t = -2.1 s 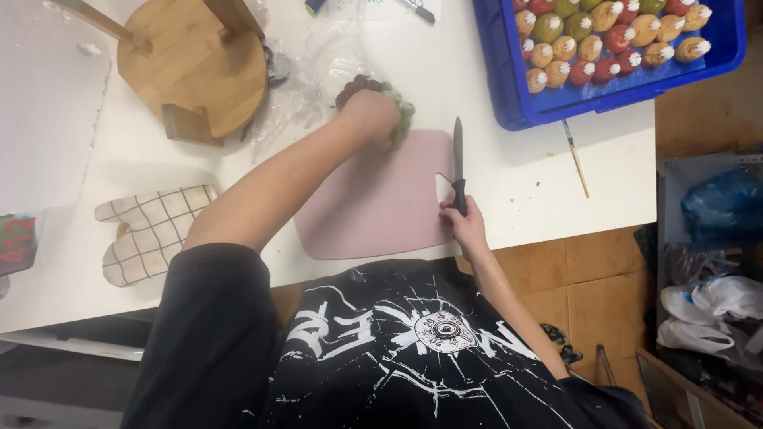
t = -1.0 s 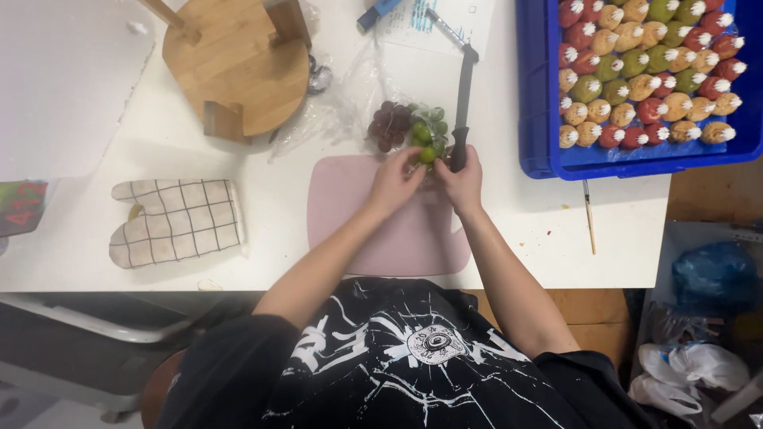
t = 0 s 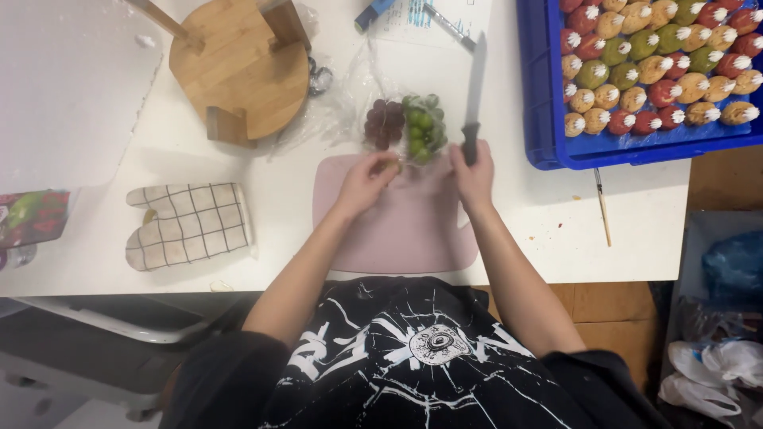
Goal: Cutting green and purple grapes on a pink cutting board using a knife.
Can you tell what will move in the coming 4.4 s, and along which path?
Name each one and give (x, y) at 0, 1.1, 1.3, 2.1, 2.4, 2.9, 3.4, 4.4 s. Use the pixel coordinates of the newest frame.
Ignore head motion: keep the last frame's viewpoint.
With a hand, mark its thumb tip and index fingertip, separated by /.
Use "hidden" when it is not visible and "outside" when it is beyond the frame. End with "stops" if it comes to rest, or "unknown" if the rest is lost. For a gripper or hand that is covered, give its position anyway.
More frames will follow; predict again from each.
black-handled knife: (475, 101) (396, 221) (396, 222) (405, 230) (425, 217) (403, 217) (398, 222) (403, 232)
green grape: (392, 167) (385, 202) stops
small green grape end piece: hidden hidden hidden (396, 201) (423, 192) stops
left hand: (396, 168)/(396, 158) (384, 208)/(380, 200) stops
right hand: (447, 146)/(461, 148) (408, 246)/(407, 253) (408, 246)/(407, 253) (422, 251)/(421, 256) (438, 243)/(436, 253) (417, 245)/(415, 255) (411, 245)/(411, 252) (417, 252)/(419, 257)

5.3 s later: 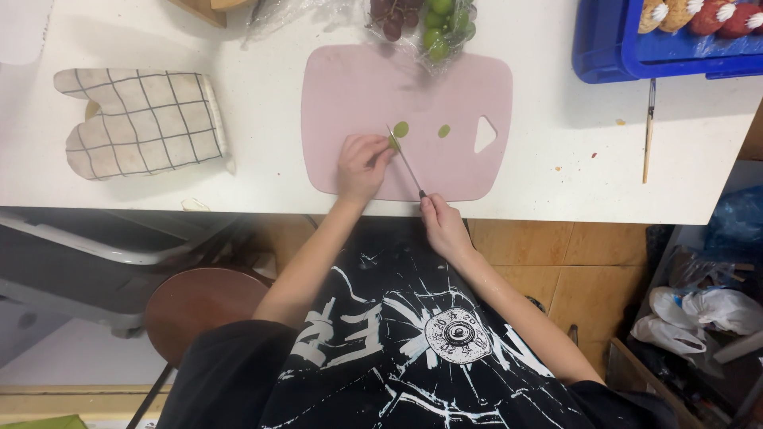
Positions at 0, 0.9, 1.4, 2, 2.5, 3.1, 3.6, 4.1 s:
black-handled knife: (408, 167) (412, 181) (437, 169) (402, 163) (399, 159) (395, 155) (388, 148) (391, 155)
green grape: (392, 143) (390, 143) (389, 148) (382, 140) (381, 139) stops
left hand: (391, 151)/(387, 143) (390, 151)/(385, 145) (390, 155)/(386, 148) (381, 142)/(376, 139) (379, 141)/(379, 142) stops
right hand: (424, 200)/(423, 210) (428, 206)/(429, 210) (451, 205)/(444, 220) (418, 195)/(416, 208) (415, 193)/(414, 202) (411, 188)/(411, 196) stops

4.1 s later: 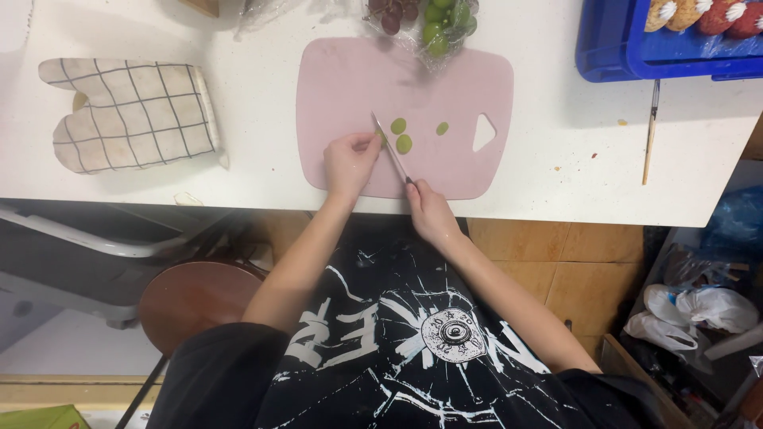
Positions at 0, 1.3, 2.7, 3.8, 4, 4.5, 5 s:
black-handled knife: (393, 153) (451, 159) (485, 174) (489, 164) (487, 163) (485, 161) (480, 165)
bunch of green grapes in plastic wrap: (447, 24) (447, 24) (447, 24) (463, 17) (464, 11) (460, 12) outside
green grape: (380, 138) hidden (438, 128) stops
green grape slices: (401, 135) (401, 135) (401, 138) (328, 130) stops
left hand: (378, 138)/(376, 137) (377, 133)/(376, 121) (388, 139)/(384, 117) (448, 55)/(418, 68) (467, 58)/(425, 78) (452, 56)/(421, 63) (463, 39)/(439, 39)
right hand: (410, 184)/(413, 192) (462, 194)/(457, 203) (484, 209)/(489, 205) (486, 204)/(489, 198) (485, 202)/(487, 196) (481, 200)/(484, 194) (477, 203)/(481, 197)

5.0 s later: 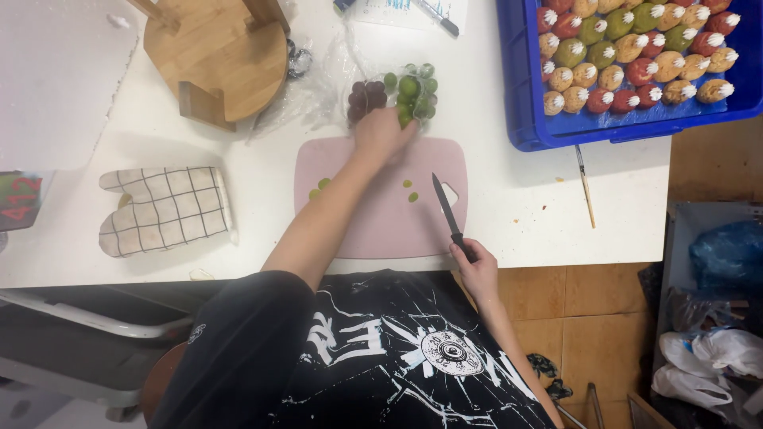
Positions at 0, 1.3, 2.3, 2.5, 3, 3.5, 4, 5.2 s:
black-handled knife: (449, 214) (415, 218) (392, 230) (390, 229) (388, 223) (427, 215) (406, 230) (390, 227)
bunch of green grapes in plastic wrap: (414, 94) (405, 122) stops
left hand: (416, 123)/(400, 126) (389, 224)/(378, 206) (375, 215)/(372, 204) stops
right hand: (452, 246)/(455, 242) (431, 249)/(424, 257) (404, 259)/(406, 261) (403, 258)/(403, 258) (400, 250)/(401, 252) (432, 248)/(432, 251) (422, 259)/(421, 262) (403, 256)/(407, 260)

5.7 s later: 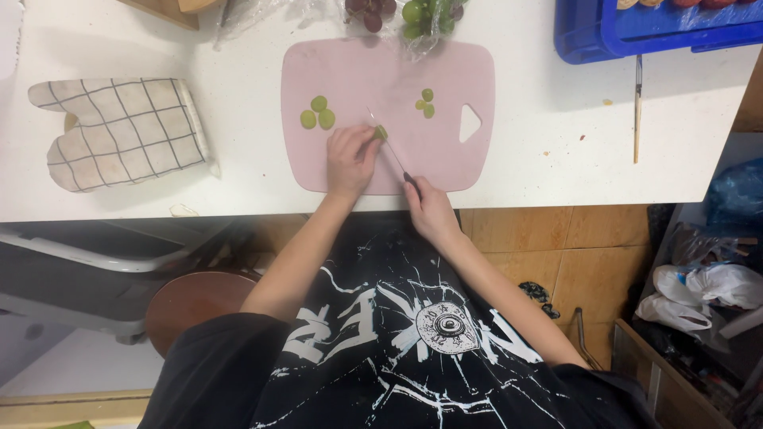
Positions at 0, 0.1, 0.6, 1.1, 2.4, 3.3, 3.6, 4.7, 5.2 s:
black-handled knife: (392, 151) (390, 151) (405, 169) (401, 163) (389, 150) (382, 144) (408, 177) (474, 143) (477, 121)
green grape: (379, 132) (379, 133) (375, 131) (374, 131) (370, 130) (368, 136) (382, 130) (425, 112) (425, 112)
green grape slices: hidden hidden (379, 126) (379, 126) (379, 126) (379, 126) (379, 126) hidden (309, 120)
left hand: (378, 142)/(372, 135) (378, 142)/(372, 133) (376, 137)/(368, 130) (373, 141)/(368, 130) (370, 139)/(367, 133) (370, 138)/(366, 134) (366, 133)/(361, 128) (378, 126)/(379, 106) (336, 126)/(334, 109)
right hand: (407, 184)/(410, 185) (406, 184)/(410, 187) (422, 202)/(424, 201) (417, 197)/(419, 201) (406, 187)/(408, 188) (401, 181)/(406, 184) (428, 211)/(431, 211) (484, 187)/(474, 196) (489, 160)/(478, 172)

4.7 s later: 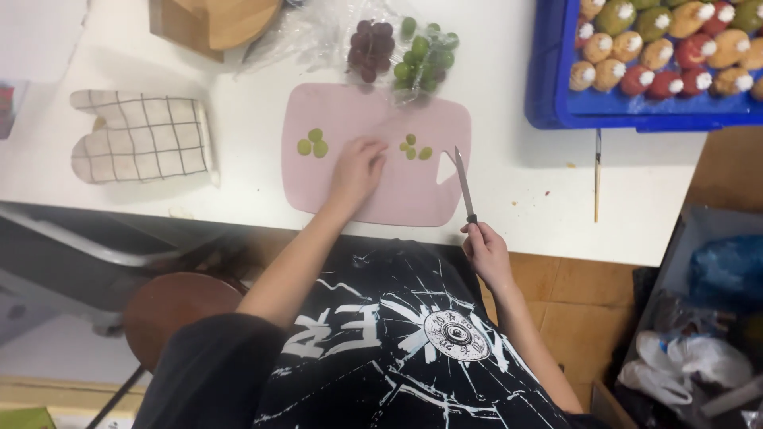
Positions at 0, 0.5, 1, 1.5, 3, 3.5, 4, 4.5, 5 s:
black-handled knife: (464, 186) (467, 167) (472, 160) (475, 161) (458, 167) (399, 199) (397, 198) (389, 189) (401, 207)
green grape: hidden hidden hidden hidden (381, 120) (371, 182) stops
left hand: (382, 162)/(384, 145) (346, 158)/(346, 142) (428, 166)/(432, 156) (483, 420)/(494, 420) (392, 126)/(389, 110) (373, 190)/(366, 180) (379, 187)/(371, 178) stops
right hand: (470, 225)/(462, 233) (476, 202)/(467, 212) (479, 200)/(470, 209) (482, 199)/(472, 208) (465, 205)/(455, 212) (418, 229)/(418, 236) (408, 229)/(411, 232) (403, 221)/(407, 223) (416, 234)/(420, 234)

